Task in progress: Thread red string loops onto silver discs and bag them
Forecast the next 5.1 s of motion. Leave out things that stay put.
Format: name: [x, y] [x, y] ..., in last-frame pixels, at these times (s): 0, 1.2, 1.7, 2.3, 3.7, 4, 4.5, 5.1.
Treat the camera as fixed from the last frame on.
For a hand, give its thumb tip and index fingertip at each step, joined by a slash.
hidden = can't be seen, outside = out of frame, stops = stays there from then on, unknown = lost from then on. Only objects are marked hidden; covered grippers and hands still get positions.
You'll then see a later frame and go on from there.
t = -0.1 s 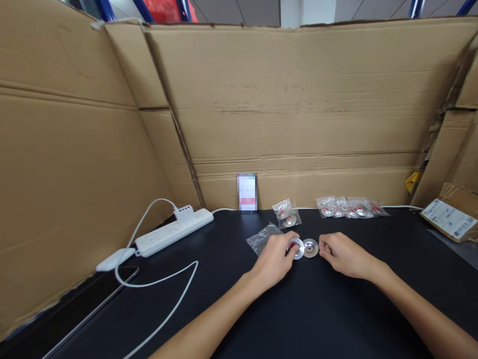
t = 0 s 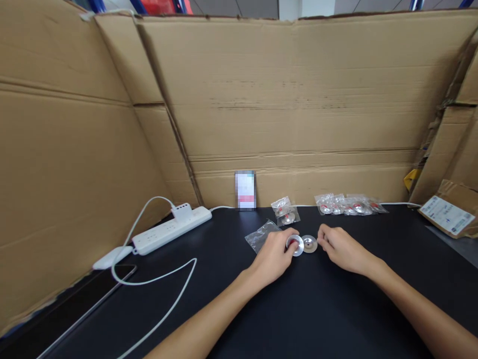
silver disc: [295, 245] [299, 237] [302, 235] [304, 235] [306, 248] [306, 237] [311, 231] [300, 233]
silver disc: [309, 243] [309, 243] [309, 243] [309, 243] [309, 243] [309, 243] [288, 247] [298, 234]
red string loop: hidden [312, 230] [305, 233] [312, 234] [301, 248] [304, 239] [309, 232] [304, 224]
left hand: [296, 242]/[301, 239] [297, 237]/[299, 238] [307, 234]/[308, 234] [307, 237]/[311, 232] [306, 241]/[295, 240] [293, 229]/[295, 225] [287, 244]/[291, 243] [299, 233]/[306, 228]
right hand: [321, 239]/[323, 245] [313, 231]/[308, 226] [311, 233]/[304, 235] [312, 234]/[309, 237] [302, 253]/[302, 244] [307, 239]/[306, 235] [316, 221]/[312, 228] [306, 241]/[302, 232]

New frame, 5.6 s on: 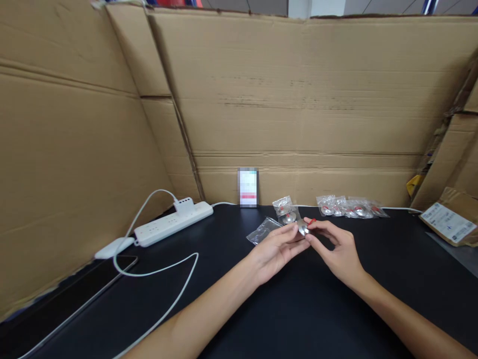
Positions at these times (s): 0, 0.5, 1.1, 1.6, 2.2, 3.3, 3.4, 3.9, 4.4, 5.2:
silver disc: [302, 227] [303, 231] [305, 237] [306, 237] [308, 240] [299, 233] [300, 233] [292, 244] [308, 227] [302, 233]
silver disc: [301, 228] [302, 232] [303, 238] [304, 238] [306, 241] [299, 236] [300, 235] [292, 246] [308, 229] [302, 235]
red string loop: [311, 222] [309, 229] [312, 237] [302, 245] [304, 247] [302, 240] [303, 238] [296, 250] [310, 232] [304, 239]
clear plastic zip bag: [261, 231] [261, 231] [261, 231] [261, 231] [261, 231] [261, 231] [264, 231] [274, 230] [293, 224] [293, 233]
left hand: [300, 226]/[306, 222] [301, 227]/[305, 221] [307, 234]/[302, 229] [304, 233]/[295, 227] [306, 237]/[301, 234] [298, 219]/[297, 233] [286, 214]/[281, 226] [270, 237]/[268, 229] [291, 222]/[290, 219] [299, 239]/[301, 224]
right hand: [310, 237]/[308, 230] [307, 241]/[308, 214] [308, 250]/[300, 225] [311, 243]/[304, 235] [307, 249]/[301, 242] [309, 241]/[307, 243] [310, 239]/[308, 243] [303, 250]/[300, 253] [315, 232]/[316, 238] [310, 238]/[311, 244]

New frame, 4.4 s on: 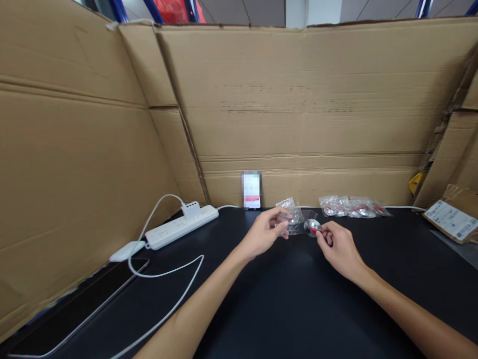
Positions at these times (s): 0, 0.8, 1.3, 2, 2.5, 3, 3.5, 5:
silver disc: [311, 227] [305, 233] [307, 233] [300, 238] [297, 243] [300, 242] [296, 232] [309, 251]
silver disc: [311, 228] [305, 234] [307, 234] [300, 239] [297, 244] [300, 243] [296, 233] [310, 252]
red string loop: [313, 231] [308, 238] [308, 237] [309, 241] [309, 244] [310, 247] [301, 236] [315, 254]
clear plastic zip bag: [296, 223] [296, 232] [303, 234] [303, 239] [302, 240] [306, 242] [304, 227] [309, 248]
left hand: [295, 222]/[293, 220] [302, 238]/[304, 224] [306, 242]/[309, 224] [311, 241]/[317, 234] [316, 248]/[322, 238] [314, 247]/[313, 237] [304, 230]/[297, 227] [307, 234]/[306, 237]
right hand: [318, 232]/[320, 238] [313, 237]/[315, 243] [313, 236]/[317, 243] [310, 243]/[311, 256] [308, 247]/[308, 260] [310, 243]/[313, 255] [322, 222]/[324, 217] [312, 237]/[312, 233]

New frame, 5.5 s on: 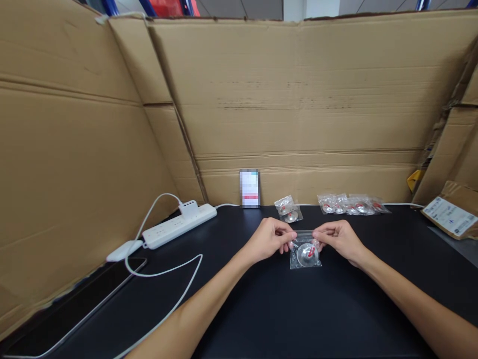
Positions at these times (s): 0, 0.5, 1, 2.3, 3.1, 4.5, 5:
silver disc: [306, 254] [297, 236] [319, 211] hidden [317, 208] stops
silver disc: [306, 255] [297, 236] [318, 212] hidden hidden hidden hidden
red string loop: [311, 252] [304, 235] [325, 207] hidden hidden hidden hidden
clear plastic zip bag: [305, 249] [296, 232] [316, 206] stops
clear plastic zip bag: [291, 214] [291, 214] [291, 214] [291, 214] [310, 242] [299, 225] [298, 234]
clear plastic bag with discs: [285, 205] [285, 205] [285, 205] [285, 205] [286, 215] [263, 215] [263, 215]
silver disc: [291, 216] [291, 216] [291, 216] [291, 216] [317, 250] [293, 229] [291, 233]
silver disc: hidden hidden hidden hidden [318, 248] [294, 230] [293, 233]
red string loop: hidden hidden hidden hidden [309, 248] [298, 231] [291, 240]
red string loop: hidden hidden hidden hidden [311, 250] [300, 230] [294, 241]
left hand: [298, 234]/[295, 244] [293, 219]/[291, 228] [294, 225]/[292, 230] [287, 225]/[285, 228] [285, 229]/[287, 217] [296, 224]/[296, 216] [297, 224]/[296, 226]
right hand: [314, 234]/[313, 238] [309, 238]/[308, 228] [321, 208]/[322, 211] [300, 208]/[306, 213] [317, 244]/[326, 244] [314, 221]/[318, 225] [301, 242]/[296, 241]

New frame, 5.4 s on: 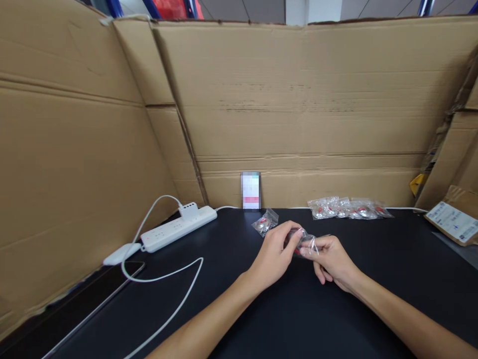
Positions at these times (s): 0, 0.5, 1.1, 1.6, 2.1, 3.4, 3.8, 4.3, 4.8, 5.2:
clear plastic zip bag: [305, 243] [294, 238] [274, 233] stops
silver disc: [300, 240] [307, 229] [312, 228] [304, 239] [292, 238] [296, 251] [302, 260] [303, 256] [303, 251] [304, 251]
silver disc: [302, 240] [308, 230] [312, 229] [305, 239] [315, 243] hidden hidden [322, 251] stops
red string loop: [298, 251] [313, 233] [319, 233] [309, 242] [293, 237] [299, 251] [305, 260] [315, 249] [314, 268] [317, 272]
red string loop: [304, 240] [313, 233] [317, 232] [308, 242] [317, 244] hidden hidden hidden hidden [322, 252]
left hand: [302, 232]/[306, 236] [286, 226]/[286, 230] [258, 230]/[257, 232] [303, 242]/[302, 222] [304, 236]/[303, 239] [294, 245]/[299, 245] [296, 247]/[299, 254] [299, 250]/[301, 253] [299, 247]/[302, 252] [303, 248]/[305, 255]
right hand: [299, 251]/[295, 252] [315, 229]/[312, 233] [319, 229]/[317, 232] [309, 234]/[310, 241] [317, 235]/[320, 242] [302, 249]/[299, 255] [302, 244]/[304, 255] [312, 242]/[313, 244] [315, 262]/[314, 269] [325, 248]/[323, 252]

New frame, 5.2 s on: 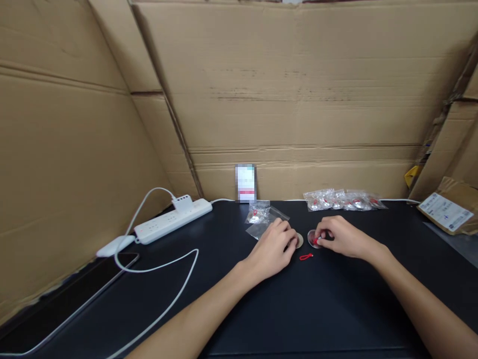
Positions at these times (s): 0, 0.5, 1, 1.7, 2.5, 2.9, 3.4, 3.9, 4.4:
silver disc: [297, 240] hidden hidden [297, 240] [291, 232] [290, 230] [302, 234] [300, 236] [297, 234]
silver disc: [314, 238] [311, 237] [315, 240] [313, 240] [315, 233] [306, 229] [305, 230] [302, 233] [299, 231]
red string loop: [316, 241] [314, 232] [313, 223] [305, 257] stops
left hand: [297, 238]/[299, 245] [314, 268]/[320, 240] [313, 263]/[319, 243] [297, 238]/[299, 241] [292, 229]/[293, 230] [295, 228]/[291, 234] [307, 234]/[310, 234] [300, 232]/[300, 241] [299, 230]/[295, 240]
right hand: [319, 238]/[317, 242] [315, 235]/[317, 241] [316, 222]/[318, 230] [312, 256]/[310, 257] [313, 230]/[317, 230] [303, 227]/[303, 230] [301, 231]/[307, 234] [299, 232]/[304, 241] [301, 230]/[300, 237]

